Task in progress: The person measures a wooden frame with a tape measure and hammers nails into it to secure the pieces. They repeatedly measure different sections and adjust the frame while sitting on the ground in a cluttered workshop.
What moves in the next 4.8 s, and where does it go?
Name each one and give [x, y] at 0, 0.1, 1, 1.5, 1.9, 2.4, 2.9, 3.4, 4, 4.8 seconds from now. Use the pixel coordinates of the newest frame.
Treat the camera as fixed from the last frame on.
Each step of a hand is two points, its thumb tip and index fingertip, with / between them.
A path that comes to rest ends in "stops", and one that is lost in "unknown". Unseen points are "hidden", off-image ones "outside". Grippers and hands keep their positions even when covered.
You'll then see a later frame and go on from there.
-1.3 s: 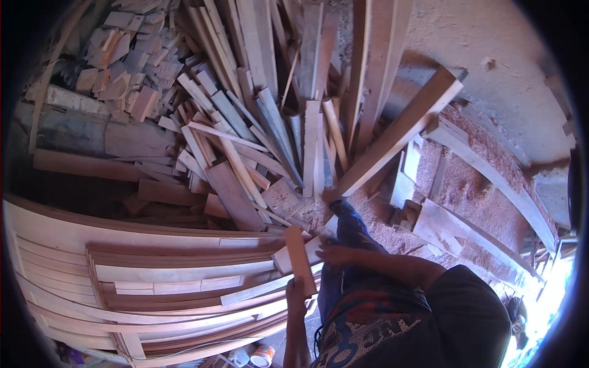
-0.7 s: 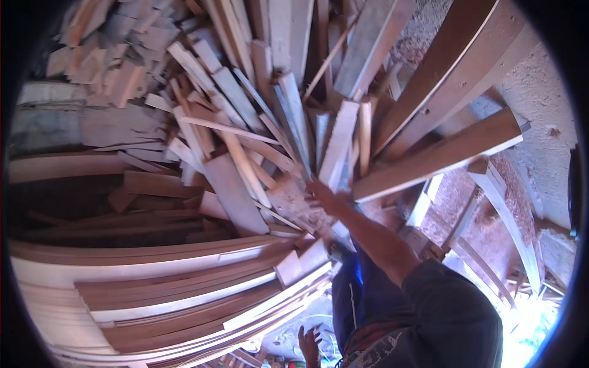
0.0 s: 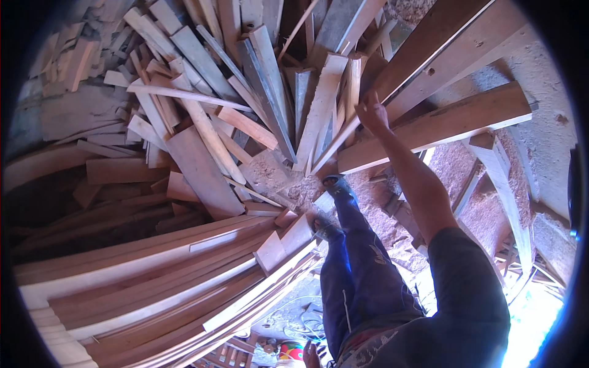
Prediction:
thin pale wooden strip: [337, 144] [342, 157] [372, 201] [364, 158] hidden hidden hidden hidden hidden hidden
left hand: [313, 341]/[309, 337] [312, 338]/[308, 334] [311, 314]/[312, 308] [353, 325]/[355, 318] [397, 294]/[391, 295] [397, 310]/[395, 305] [415, 334]/[415, 327] [390, 355]/[392, 347] [378, 345]/[379, 340] outside/[379, 367]
right hand: [357, 107]/[364, 94] [367, 128]/[371, 120] [414, 196]/[415, 186] [394, 127]/[394, 121] [332, 153]/[333, 139] [313, 270]/[310, 257] [328, 316]/[325, 307] [312, 337]/[312, 330] [323, 355]/[323, 351] outside

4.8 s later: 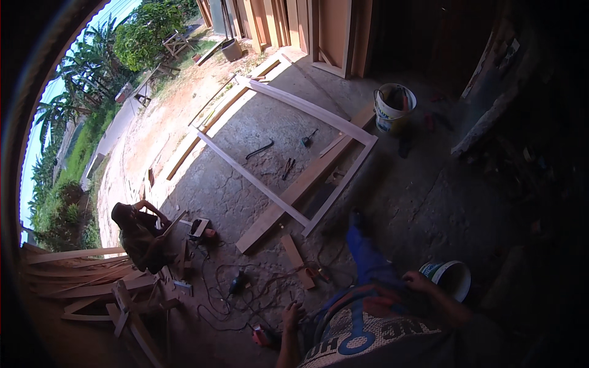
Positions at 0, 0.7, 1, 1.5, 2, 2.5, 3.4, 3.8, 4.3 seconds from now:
dark pencil: hidden hidden hidden hidden [240, 125] [258, 138] [259, 163] [268, 160] [273, 165]
left hand: [295, 304]/[296, 300] [273, 194]/[276, 196] [262, 160]/[263, 165] [235, 92]/[236, 96] [285, 54]/[285, 56] [291, 72]/[291, 74] [327, 93]/[329, 97] [315, 89]/[314, 91] [330, 98]/[329, 99]
right hand: [401, 281]/[400, 277] [343, 173]/[340, 174] [331, 155]/[333, 159] [282, 124]/[282, 127] [228, 130]/[241, 127] [252, 133]/[258, 137] [259, 158]/[260, 159] [267, 158]/[268, 157] [270, 160]/[272, 160]

